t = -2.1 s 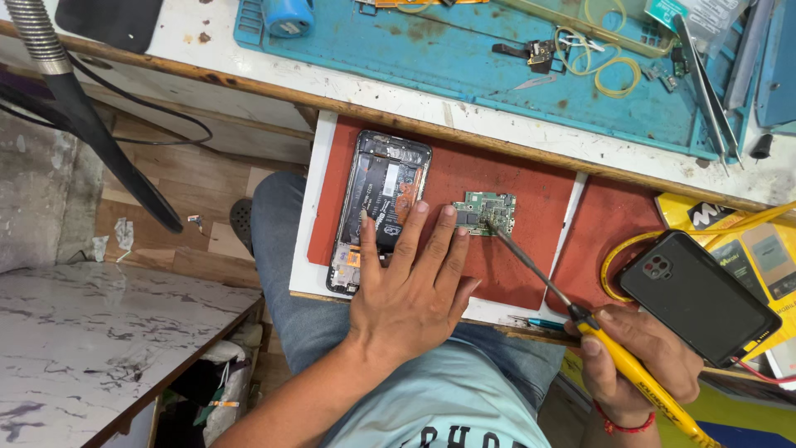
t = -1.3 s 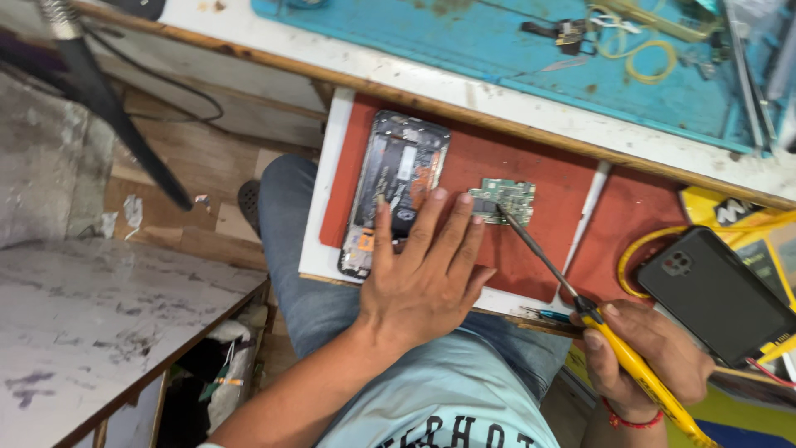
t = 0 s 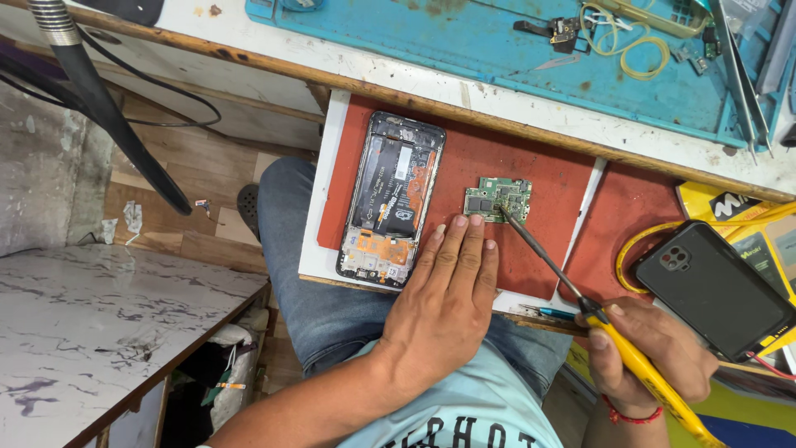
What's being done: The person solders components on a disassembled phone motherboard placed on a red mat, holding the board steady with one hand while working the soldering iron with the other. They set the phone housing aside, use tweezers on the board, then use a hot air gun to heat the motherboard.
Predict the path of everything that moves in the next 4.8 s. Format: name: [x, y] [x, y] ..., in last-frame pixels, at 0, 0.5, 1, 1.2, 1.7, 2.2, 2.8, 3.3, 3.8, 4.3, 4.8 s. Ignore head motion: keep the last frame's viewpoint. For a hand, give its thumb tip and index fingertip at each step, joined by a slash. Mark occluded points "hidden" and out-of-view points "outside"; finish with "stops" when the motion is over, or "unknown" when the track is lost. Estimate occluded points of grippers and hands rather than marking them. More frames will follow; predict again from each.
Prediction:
left hand: [481, 293]/[483, 240] [488, 258]/[479, 217] [463, 239]/[473, 208] [464, 237]/[471, 208] [461, 239]/[472, 208] [463, 236]/[473, 209] [466, 255]/[469, 211] [487, 283]/[478, 234] [493, 279]/[480, 233] stops
right hand: [603, 324]/[616, 311] [597, 315]/[609, 304] [596, 326]/[607, 313] [597, 325]/[610, 315] [596, 323]/[610, 313] [599, 329]/[612, 316] [603, 331]/[617, 321] [595, 324]/[611, 315] [600, 330]/[615, 320] [612, 340]/[627, 325] [609, 336]/[623, 319]

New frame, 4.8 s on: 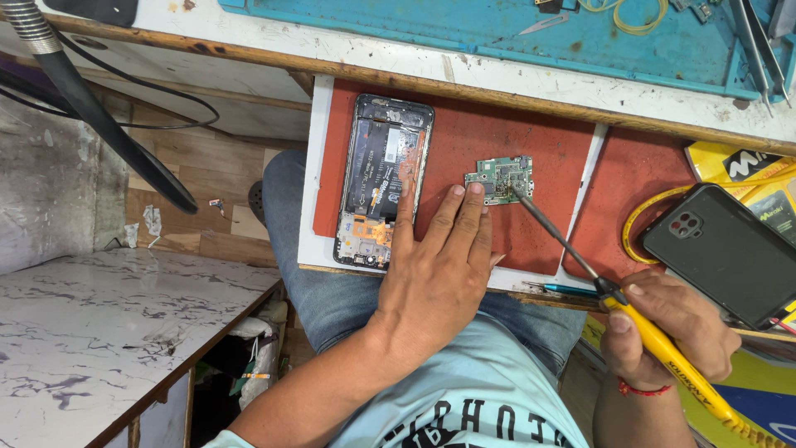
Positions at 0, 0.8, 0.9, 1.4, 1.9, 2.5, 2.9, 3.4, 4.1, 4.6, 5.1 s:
yellow soldering iron: [634, 319] [624, 312] [620, 313] [622, 315] [626, 314] [618, 315] [618, 315] [619, 312] [624, 317] [624, 311] [622, 309]
right hand: [621, 309]/[637, 291] [611, 297]/[625, 288] [609, 298]/[624, 288] [612, 301]/[624, 289] [611, 296]/[626, 286] [604, 299]/[619, 285] [605, 299]/[620, 285] [605, 300]/[621, 285] [613, 302]/[627, 289] [611, 295]/[628, 287] [613, 292]/[626, 286]

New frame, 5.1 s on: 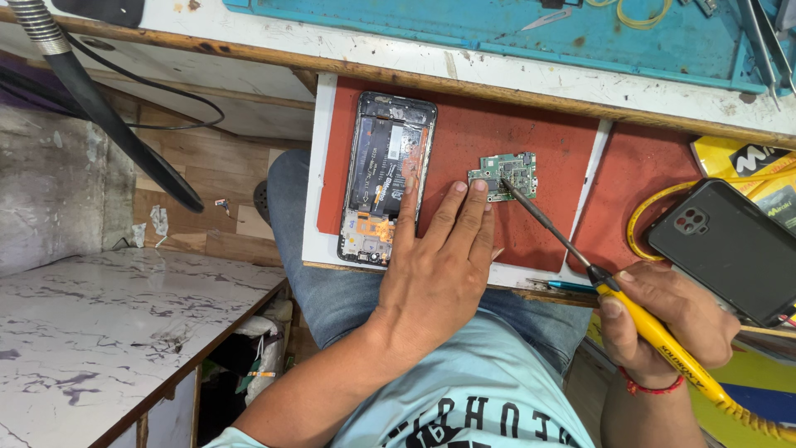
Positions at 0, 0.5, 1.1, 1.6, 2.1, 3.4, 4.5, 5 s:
yellow soldering iron: [627, 306] [629, 308] [633, 313] [626, 314] [652, 325] [635, 316] [635, 316] [628, 311]
right hand: [618, 289]/[632, 283] [618, 290]/[630, 284] [624, 300]/[637, 289] [617, 297]/[631, 287] [647, 323]/[660, 296] [629, 307]/[640, 293] [628, 308]/[641, 292] [617, 297]/[631, 285]

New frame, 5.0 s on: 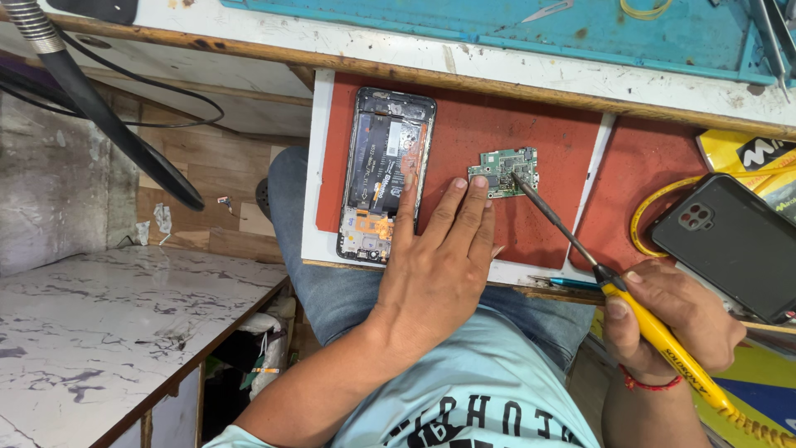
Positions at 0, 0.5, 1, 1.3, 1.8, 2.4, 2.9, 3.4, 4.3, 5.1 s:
left hand: [491, 249]/[485, 203] [485, 248]/[483, 204] [490, 249]/[483, 204] [495, 249]/[484, 202] [498, 264]/[487, 215] stops

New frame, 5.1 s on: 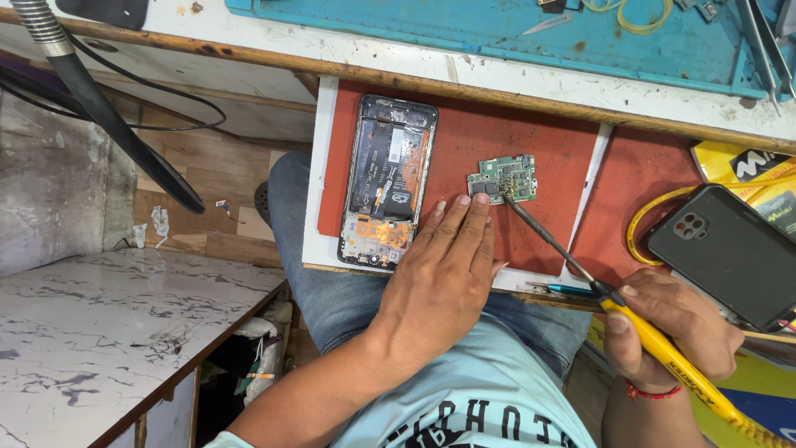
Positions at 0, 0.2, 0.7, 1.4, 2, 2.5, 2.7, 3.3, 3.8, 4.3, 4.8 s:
yellow soldering iron: [629, 320] [631, 320] [624, 319] [625, 315] [625, 317] [618, 319] [613, 316] [628, 322] [613, 308] stops
left hand: [500, 268]/[484, 217] [500, 267]/[484, 219] [500, 269]/[484, 219] [499, 267]/[483, 218] [498, 266]/[482, 220] [494, 267]/[481, 222] [490, 269]/[477, 222] [486, 258]/[475, 215] stops
right hand: [622, 307]/[635, 291] [624, 309]/[639, 293] [618, 307]/[632, 291] [617, 306]/[632, 291] [620, 304]/[634, 290] [610, 307]/[625, 292] [602, 301]/[618, 286] [623, 308]/[636, 286] [601, 290]/[612, 277] [599, 290]/[612, 279] [595, 285]/[607, 279]

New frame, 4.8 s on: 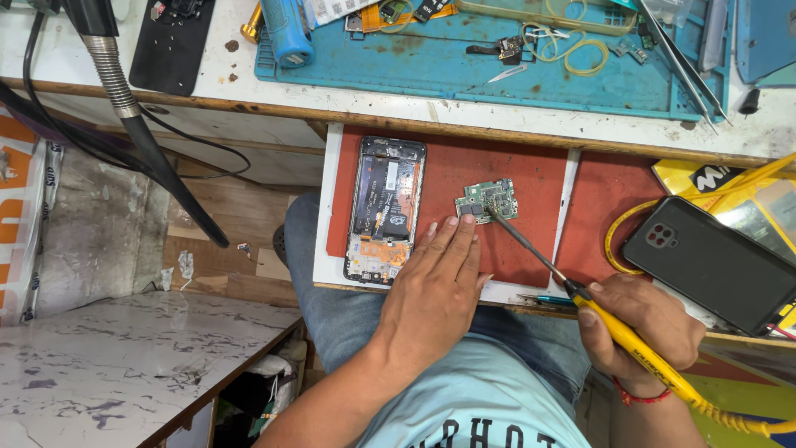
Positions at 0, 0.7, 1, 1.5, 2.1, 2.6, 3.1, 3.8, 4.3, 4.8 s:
yellow soldering iron: [603, 317] [608, 320] [612, 323] [607, 319] [604, 319] [610, 319] [616, 317] [614, 320] [616, 321] [628, 330]
right hand: [588, 298]/[600, 293] [595, 300]/[603, 295] [601, 306]/[610, 295] [594, 301]/[603, 294] [591, 301]/[604, 295] [596, 300]/[606, 294] [599, 296]/[610, 288] [596, 300]/[607, 292] [605, 307]/[614, 295] [619, 321]/[627, 303]

